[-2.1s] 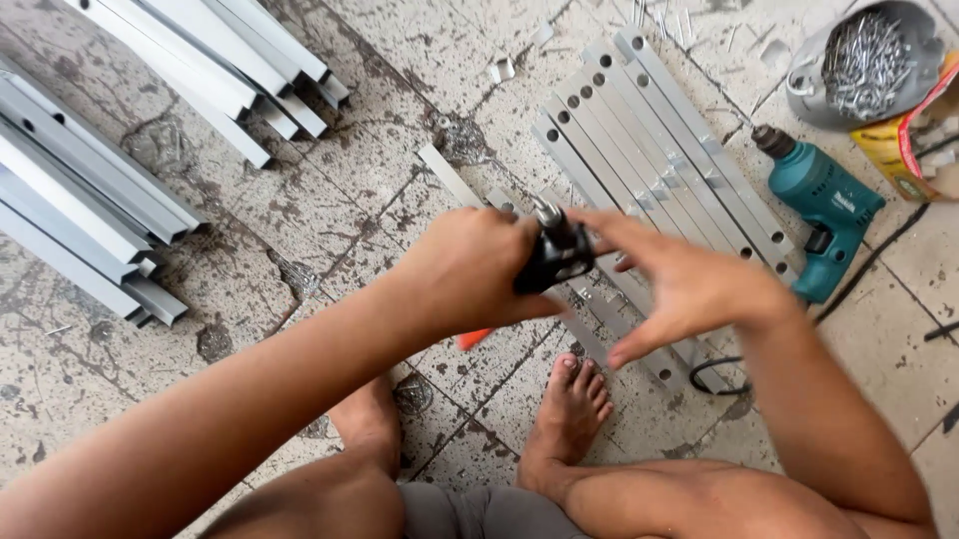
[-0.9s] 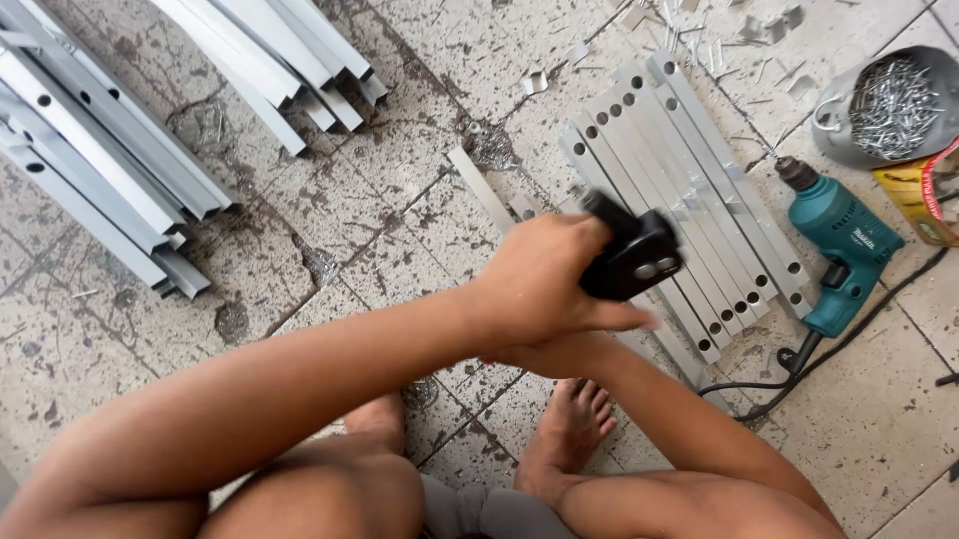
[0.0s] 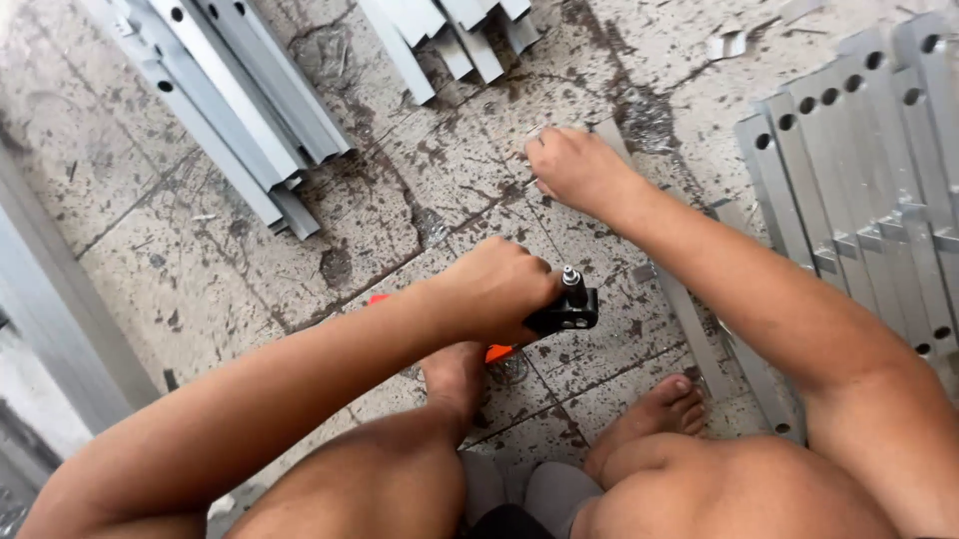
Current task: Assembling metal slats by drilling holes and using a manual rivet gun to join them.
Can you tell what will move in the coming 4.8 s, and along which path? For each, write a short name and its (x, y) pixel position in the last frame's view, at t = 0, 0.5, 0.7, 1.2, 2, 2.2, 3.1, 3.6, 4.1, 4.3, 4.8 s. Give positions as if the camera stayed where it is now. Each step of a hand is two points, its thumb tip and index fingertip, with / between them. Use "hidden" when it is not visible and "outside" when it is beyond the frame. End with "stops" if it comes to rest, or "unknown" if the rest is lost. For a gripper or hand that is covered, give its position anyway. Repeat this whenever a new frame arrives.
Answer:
black rivet gun with orange handles: (551, 314) (623, 332) (640, 339) (720, 297) (795, 321) (650, 301) (429, 208) (471, 220) (652, 337) (677, 374) (690, 379)
small silver rivet pin: hidden (709, 288) (721, 310) hidden hidden hidden hidden hidden hidden hidden hidden
left hand: (529, 327)/(538, 295) (612, 336)/(611, 310) (640, 338)/(618, 316) (724, 350)/(688, 291) (786, 396)/(774, 322) (637, 322)/(616, 292) (443, 225)/(440, 191) (485, 240)/(470, 215) (625, 361)/(620, 325) (634, 381)/(643, 354) (663, 373)/(652, 358)
right hand: (544, 178)/(546, 163) (683, 296)/(681, 295) (711, 316)/(711, 287) (753, 420)/(829, 257) (604, 354)/(608, 341) (627, 389)/(604, 392) outside (350, 15)/(341, 21) (692, 303)/(679, 287) (774, 361)/(742, 362) (746, 359)/(725, 363)

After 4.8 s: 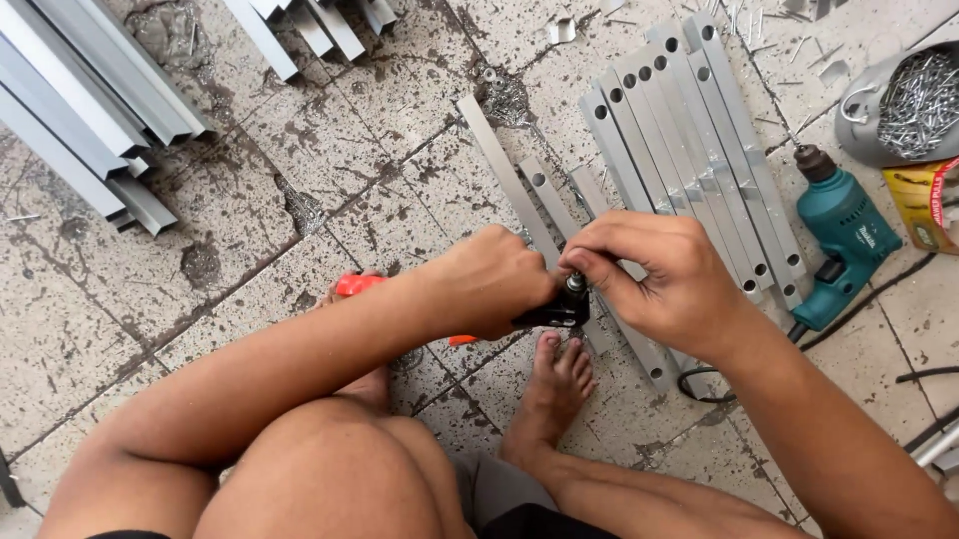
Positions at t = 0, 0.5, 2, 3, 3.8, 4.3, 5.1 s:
black rivet gun with orange handles: (551, 310) (564, 187) (546, 169) (538, 242) (529, 182) (586, 180) (711, 394)
aluminium slat with small bracket: (596, 198) (596, 198) (596, 198) (596, 198) (596, 198) (596, 198) (632, 274)
left hand: (527, 308)/(517, 295) (619, 221)/(557, 202) (567, 180)/(494, 25) (472, 203)/(468, 185) (583, 195)/(514, 104) (622, 232)/(499, 28) (596, 243)/(615, 238)
right hand: (568, 247)/(555, 258) (493, 312)/(497, 256) (461, 294)/(442, 268) (517, 300)/(521, 309) (473, 269)/(462, 288) (555, 281)/(561, 204) (670, 443)/(661, 413)

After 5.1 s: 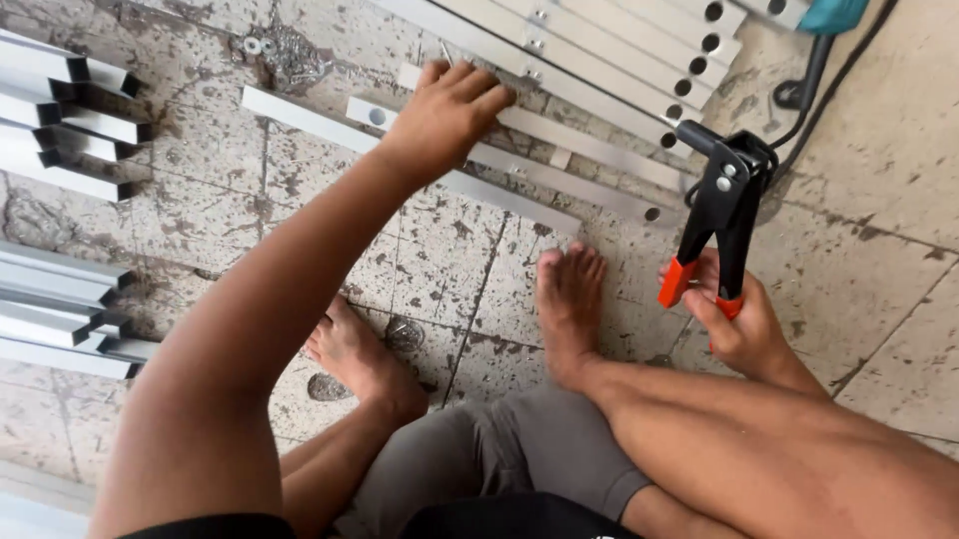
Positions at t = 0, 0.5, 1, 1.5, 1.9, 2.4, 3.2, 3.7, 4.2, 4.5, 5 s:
black rivet gun with orange handles: (722, 210) (650, 210) (648, 207) (648, 148) (634, 150) (638, 148) (637, 138) (626, 119) (618, 157) (623, 169) (625, 158)
aluminium slat with small bracket: (551, 133) (495, 126) (519, 122) (487, 116) stops
aluminium slat with end holes and bracket: (512, 168) (478, 161) stops
left hand: (498, 123)/(512, 103) (430, 105)/(446, 93) (428, 61)/(443, 50) (543, 84)/(534, 83) (546, 75)/(528, 80) (543, 84)/(522, 76) (530, 80)/(518, 82) (629, 75)/(665, 99) (581, 104)/(645, 135) (609, 106)/(643, 145) (616, 99)/(656, 155)
right hand: (690, 294)/(675, 260) (643, 289)/(632, 264) (637, 290)/(623, 259) (719, 201)/(682, 204) (805, 140)/(765, 153) (696, 179)/(691, 181) (681, 172)/(692, 204) (659, 168)/(670, 217) (653, 251)/(661, 237) (623, 247)/(643, 257) (602, 236)/(595, 204)

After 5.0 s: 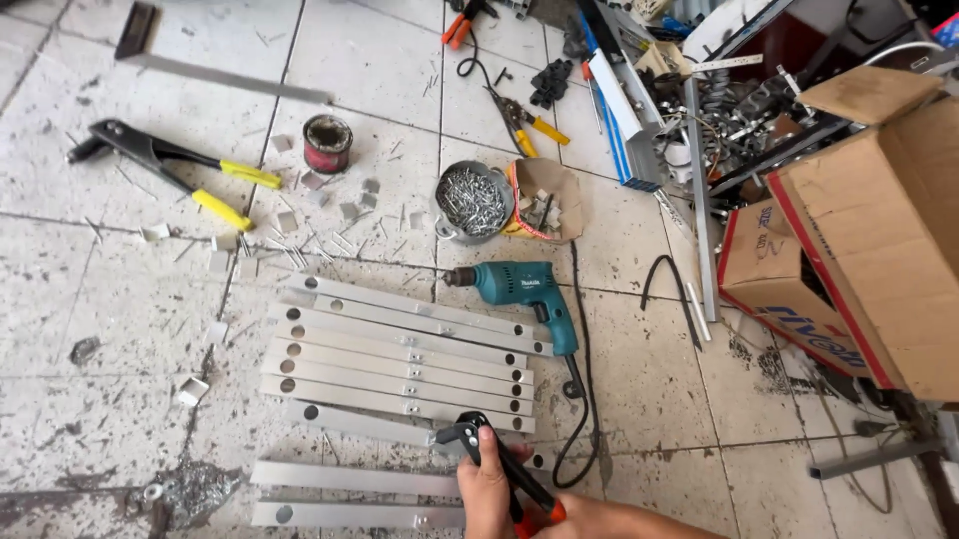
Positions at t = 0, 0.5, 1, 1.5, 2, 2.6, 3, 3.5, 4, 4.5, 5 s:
black rivet gun with orange handles: (505, 464) (511, 470) (492, 454) (502, 461) (524, 433) (462, 409) (422, 394) (287, 533) (258, 436) (246, 480) (255, 478)
left hand: (482, 427)/(523, 454) (472, 438)/(490, 449) (456, 429)/(506, 444) (458, 432)/(508, 447) (530, 416)/(539, 428) (434, 375)/(442, 381) (454, 401)/(421, 406) (353, 537)/(307, 512) (290, 462)/(236, 454) (250, 524)/(193, 516) (271, 500)/(201, 518)
right hand: (518, 535)/(499, 508) (587, 525)/(604, 521) (515, 521)/(532, 513) (530, 533)/(553, 518) (561, 518)/(565, 517) (520, 488)/(533, 503) (502, 477)/(525, 475) outside (319, 521)/(314, 527) outside outside

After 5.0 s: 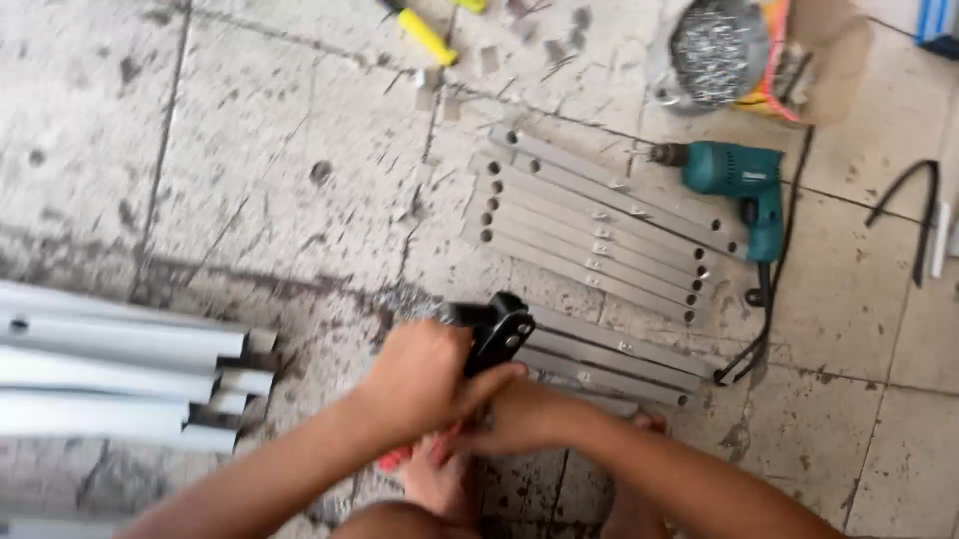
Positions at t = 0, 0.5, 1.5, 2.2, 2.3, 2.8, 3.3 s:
black rivet gun with orange handles: (489, 341) (488, 358) (469, 431) (459, 356) (483, 346) (572, 312) (522, 371)
left hand: (517, 371)/(453, 366) (494, 396)/(444, 369) (461, 438)/(452, 432) (503, 344)/(471, 363) (529, 316)/(504, 329) (594, 360)/(542, 340) (539, 409)/(497, 383)
right hand: (437, 454)/(455, 419) (536, 388)/(541, 361) (530, 434)/(545, 456) (528, 443)/(528, 335) (515, 425)/(509, 363) (534, 341)/(546, 328) (552, 430)/(544, 416)

